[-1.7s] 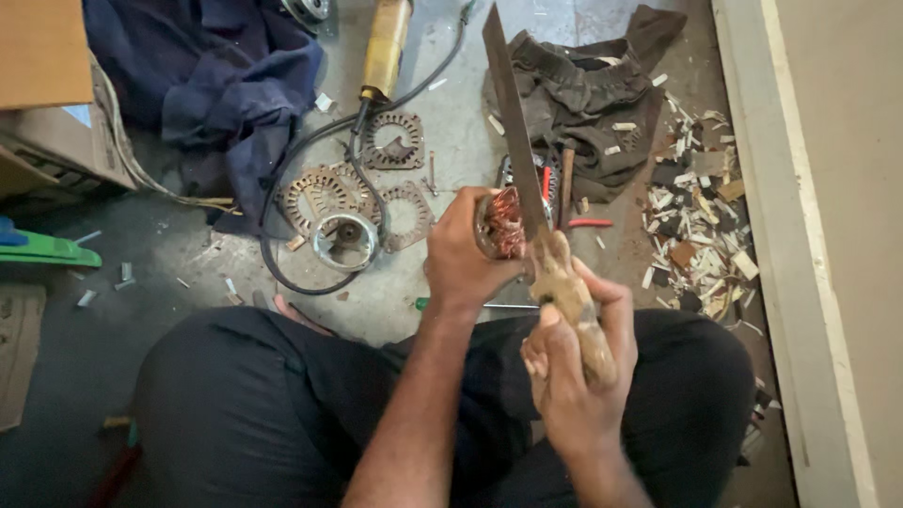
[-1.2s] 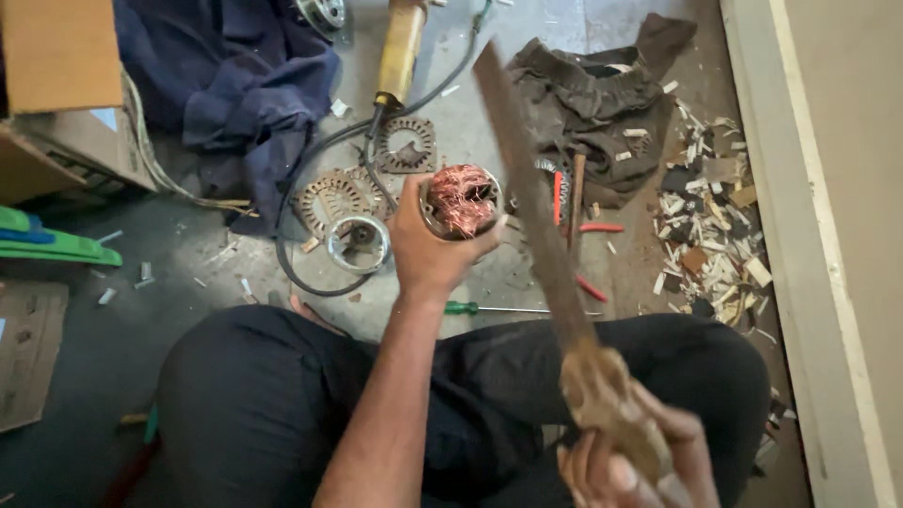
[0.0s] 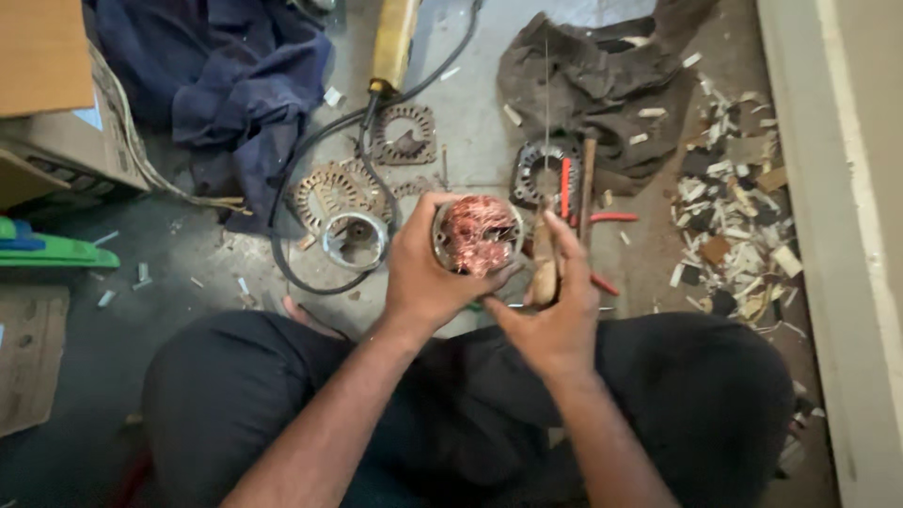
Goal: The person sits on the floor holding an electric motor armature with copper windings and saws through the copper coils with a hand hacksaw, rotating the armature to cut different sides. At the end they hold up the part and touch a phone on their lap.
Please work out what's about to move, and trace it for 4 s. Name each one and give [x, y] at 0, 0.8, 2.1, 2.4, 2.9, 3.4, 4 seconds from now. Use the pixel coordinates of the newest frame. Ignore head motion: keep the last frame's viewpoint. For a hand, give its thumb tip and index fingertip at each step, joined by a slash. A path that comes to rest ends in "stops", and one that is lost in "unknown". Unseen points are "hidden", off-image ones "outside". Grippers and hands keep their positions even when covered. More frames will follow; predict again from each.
hand saw with wooden handle: [546, 205] [529, 190] [554, 179] [640, 220] [540, 288] [509, 244] [548, 333]
cylindrical motor part with copper windings: [478, 236] [498, 237] [483, 228] [480, 235] stops
left hand: [514, 264]/[472, 205] [512, 275]/[470, 209] [513, 249]/[465, 188] [530, 257]/[457, 191] [513, 258]/[469, 201] stops
right hand: [485, 297]/[553, 212] [498, 274]/[536, 196] [543, 267]/[580, 178] [612, 382]/[634, 382] [566, 408]/[597, 333] [551, 374]/[573, 287] [586, 418]/[580, 374]

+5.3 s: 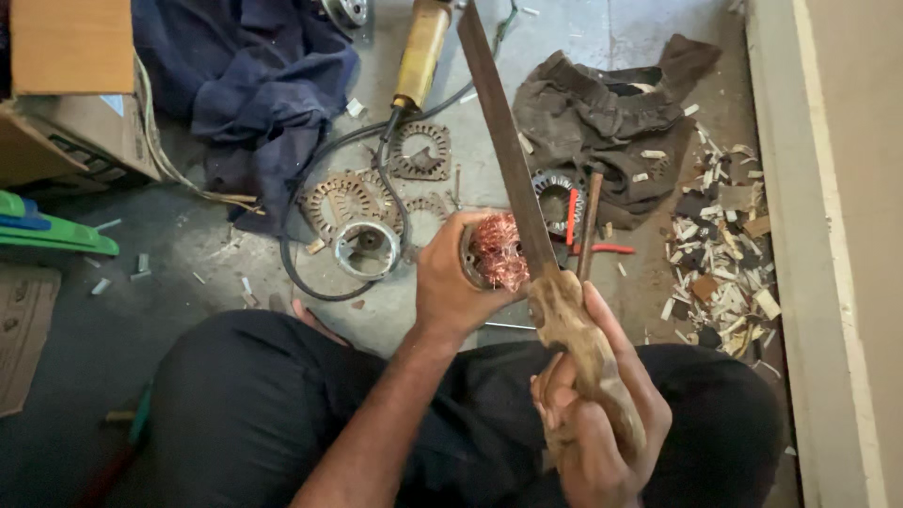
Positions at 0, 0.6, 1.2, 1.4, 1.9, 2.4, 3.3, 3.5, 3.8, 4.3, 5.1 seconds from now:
hand saw with wooden handle: [539, 257] [531, 257] [575, 286] [521, 259] [557, 270] [511, 324] [539, 329] [540, 316] [533, 310] [548, 335] [611, 389]
cylindrical motor part with copper windings: [498, 254] [505, 261] [542, 281] [499, 250] [528, 258] [483, 199] [507, 229] [515, 230] [508, 238] [517, 242] [473, 197]
left hand: [533, 280]/[493, 219] [527, 281]/[493, 228] [555, 300]/[534, 245] [531, 276]/[496, 222] [550, 293]/[524, 231] [525, 227]/[486, 180] [538, 258]/[497, 207] [543, 256]/[504, 206] [539, 264]/[498, 214] [539, 272]/[501, 215] [516, 225]/[467, 182]
right hand: [579, 398]/[589, 298] [565, 388]/[578, 294] [587, 423]/[610, 331] [545, 390]/[563, 301] [561, 404]/[593, 315] [536, 448]/[547, 376] [579, 452]/[572, 381] [580, 451]/[579, 381] [555, 454]/[583, 368] [586, 478]/[598, 403] outside/[602, 438]

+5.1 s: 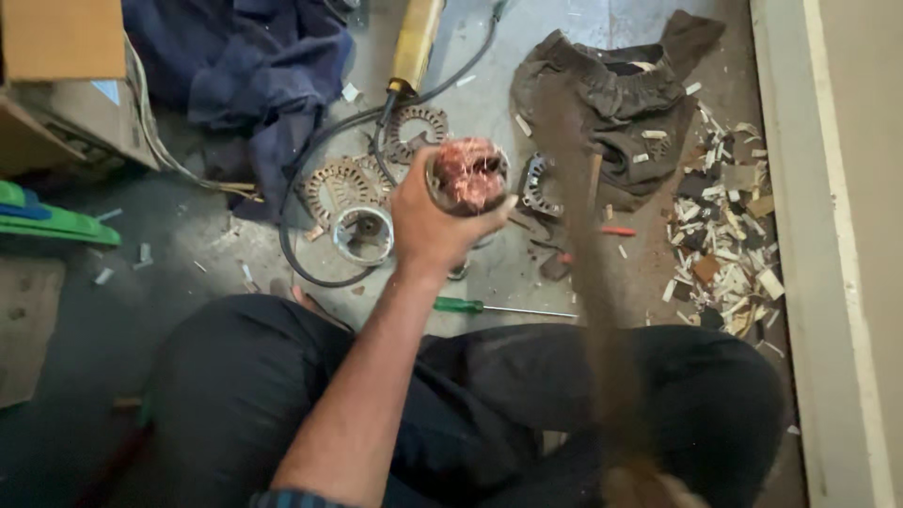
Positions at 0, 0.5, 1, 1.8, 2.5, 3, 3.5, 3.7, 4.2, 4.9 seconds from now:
hand saw with wooden handle: [610, 367] [535, 230] [543, 303] [530, 245] [550, 233] [553, 247] [574, 233] [557, 207] [540, 305] [531, 236]
cylindrical motor part with copper windings: [468, 176] [504, 223] [504, 221] [503, 230] [520, 246] [523, 247] [537, 233] [519, 221] [477, 162] [500, 215]
left hand: [512, 204]/[462, 162] [534, 249]/[498, 196] [532, 251]/[487, 194] [528, 253]/[493, 199] [542, 268]/[511, 213] [547, 271]/[515, 212] [562, 273]/[528, 208] [543, 256]/[509, 196] [527, 189]/[475, 145] [522, 238]/[485, 189]
right hand: [614, 497]/[601, 415] [567, 358]/[579, 262] [577, 430]/[582, 346] [557, 381]/[574, 286] [585, 363]/[595, 270] [583, 378]/[599, 295] [599, 360]/[613, 273] [586, 328]/[596, 242] [575, 431]/[571, 357] [564, 368]/[572, 282]

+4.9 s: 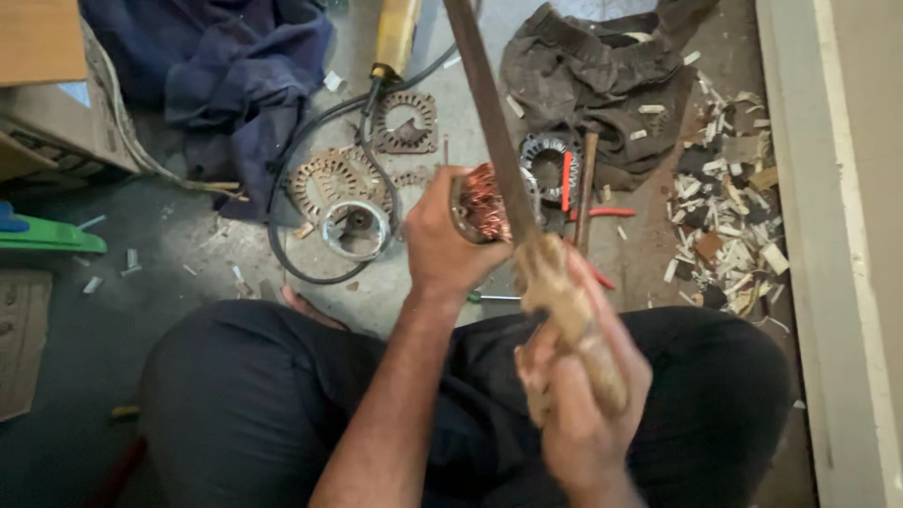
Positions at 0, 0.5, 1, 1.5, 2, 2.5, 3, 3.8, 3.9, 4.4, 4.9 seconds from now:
hand saw with wooden handle: [523, 226] [539, 266] [536, 295] [534, 329] [542, 363] [537, 322] [551, 365] [563, 354] [587, 336] [530, 235] [556, 230]
cylindrical motor part with copper windings: [491, 205] [492, 198] [485, 192] [492, 192] [490, 184] [490, 168] [482, 150] [489, 168] [493, 175] [487, 185] [503, 191]
left hand: [515, 227]/[475, 177] [528, 226]/[474, 179] [523, 224]/[476, 172] [533, 217]/[481, 175] [533, 207]/[478, 167] [532, 189]/[476, 153] [526, 177]/[474, 131] [529, 197]/[480, 147] [530, 209]/[478, 160] [527, 214]/[475, 167] [528, 233]/[481, 170]
right hand: [562, 362]/[568, 272] [586, 417]/[598, 330] [585, 434]/[596, 356] [568, 438]/[563, 371] [565, 456]/[555, 390] [567, 442]/[561, 375] [569, 459]/[560, 390] [585, 464]/[581, 390] [600, 464]/[601, 380] [573, 355]/[569, 269] [629, 346]/[583, 294]

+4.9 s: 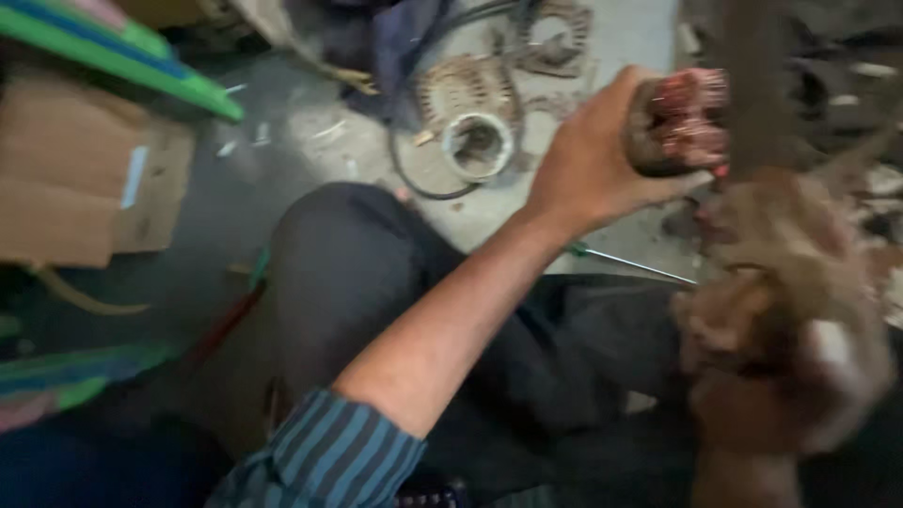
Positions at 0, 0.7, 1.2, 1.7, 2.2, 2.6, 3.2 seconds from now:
hand saw with wooden handle: [762, 176] [840, 75] [828, 86] [768, 130] [774, 131] [768, 138] [777, 137]
cylindrical motor part with copper windings: [680, 124] [677, 121] [650, 90] [680, 162] [680, 155] [675, 165] [677, 164]
left hand: [692, 183]/[660, 93] [674, 198]/[662, 64] [653, 181]/[616, 27] [656, 227]/[661, 114] [595, 378]/[603, 216] outside/[458, 435] outside/[426, 445]
right hand: [833, 338]/[763, 265] [857, 140]/[792, 126] [796, 139]/[852, 62] [629, 199]/[751, 121] [635, 190]/[762, 116] [627, 200]/[753, 127] [634, 198]/[763, 132]

